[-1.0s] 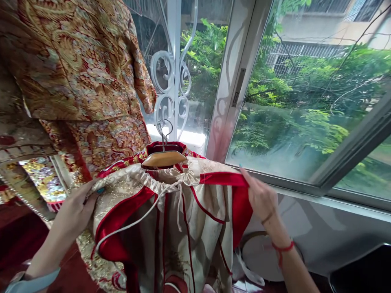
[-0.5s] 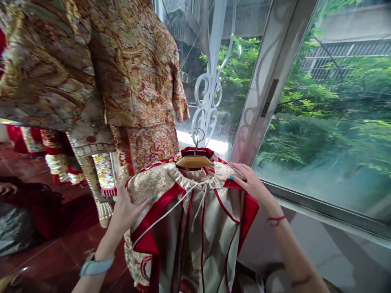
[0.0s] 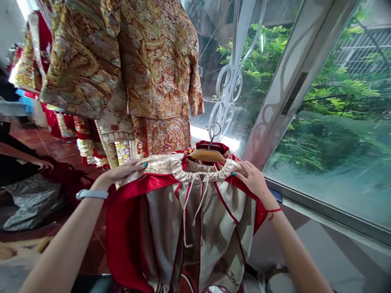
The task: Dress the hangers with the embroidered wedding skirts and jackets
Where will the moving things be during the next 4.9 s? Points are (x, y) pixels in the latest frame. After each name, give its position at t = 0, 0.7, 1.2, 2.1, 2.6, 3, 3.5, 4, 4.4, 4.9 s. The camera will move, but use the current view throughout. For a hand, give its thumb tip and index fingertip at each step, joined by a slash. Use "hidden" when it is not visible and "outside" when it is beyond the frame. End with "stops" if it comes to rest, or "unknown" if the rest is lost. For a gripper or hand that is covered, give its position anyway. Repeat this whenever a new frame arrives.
cream drawstring skirt with red trim: (186, 220) (196, 219) (197, 224) (201, 214) (201, 207) (199, 205) (200, 206) (199, 210) (201, 216) (204, 215)
left hand: (145, 165)/(145, 165) (198, 191)/(197, 188) (179, 191)/(174, 199) (199, 177)/(189, 188) (196, 175)/(201, 171) (204, 175)/(213, 169) (203, 175)/(207, 175) (192, 183)/(194, 186) (197, 189)/(195, 193) (193, 185)/(193, 193)
right hand: (235, 172)/(235, 164) (203, 185)/(203, 186) (228, 187)/(226, 197) (223, 177)/(220, 182) (226, 182)/(221, 181) (205, 172)/(201, 176) (208, 175)/(204, 179) (227, 176)/(224, 178) (227, 173)/(230, 179) (236, 179)/(236, 185)

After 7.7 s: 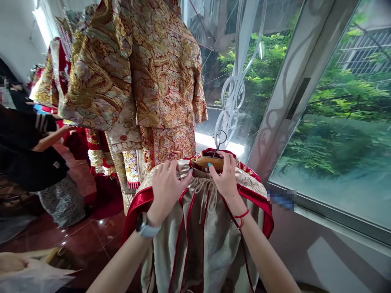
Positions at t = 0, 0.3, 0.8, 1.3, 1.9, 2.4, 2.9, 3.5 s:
cream drawstring skirt with red trim: (199, 228) (200, 227) (202, 218) (203, 215) (206, 216) (202, 223) (209, 228) (205, 226)
left hand: (187, 172)/(178, 170) (185, 169)/(184, 174) (185, 159)/(180, 165) (186, 158)/(181, 165) (180, 167)/(177, 168) (145, 182)/(154, 170) (159, 191)/(153, 170) (150, 191)/(146, 175)
right hand: (212, 166)/(215, 155) (204, 169)/(196, 164) (190, 159)/(185, 161) (192, 165)/(187, 160) (227, 180)/(222, 172) (262, 193)/(257, 182) (254, 201)/(254, 175) (260, 202)/(260, 180)

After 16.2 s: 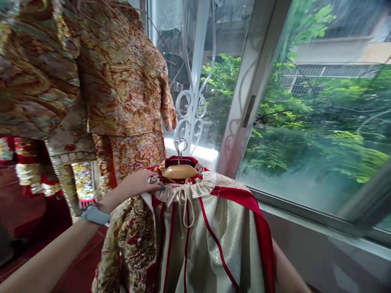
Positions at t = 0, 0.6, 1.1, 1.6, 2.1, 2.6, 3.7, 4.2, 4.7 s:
gold sequined wedding jacket: (131, 240) (127, 213) (104, 223) (136, 203) (138, 196) (219, 202) (224, 218) (209, 214) (214, 214)
left hand: (162, 185)/(157, 181) (133, 196)/(134, 178) (116, 187)/(126, 177) (171, 216)/(173, 195) (227, 203)/(236, 198) (215, 219)/(218, 214) (215, 180)/(226, 177) (217, 174)/(223, 170) (215, 183)/(210, 187)

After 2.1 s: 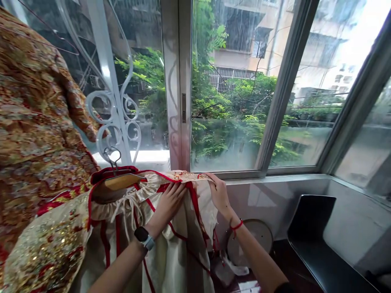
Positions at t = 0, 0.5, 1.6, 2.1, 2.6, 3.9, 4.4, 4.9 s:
gold sequined wedding jacket: (55, 244) (176, 199) (181, 211) (168, 215) (173, 212) (173, 205) (165, 214) (168, 211)
left hand: (181, 197)/(188, 189) (174, 216)/(176, 211) (165, 181)/(176, 175) (166, 175)/(172, 169) (165, 184)/(161, 189) (161, 169)/(165, 169) (162, 171)/(168, 171) (167, 227)/(154, 223)
right hand: (211, 183)/(201, 175) (177, 235)/(179, 211) (207, 251)/(200, 234) (144, 286)/(141, 255) (162, 273)/(157, 246) (211, 254)/(201, 255) (167, 278)/(168, 279) unknown

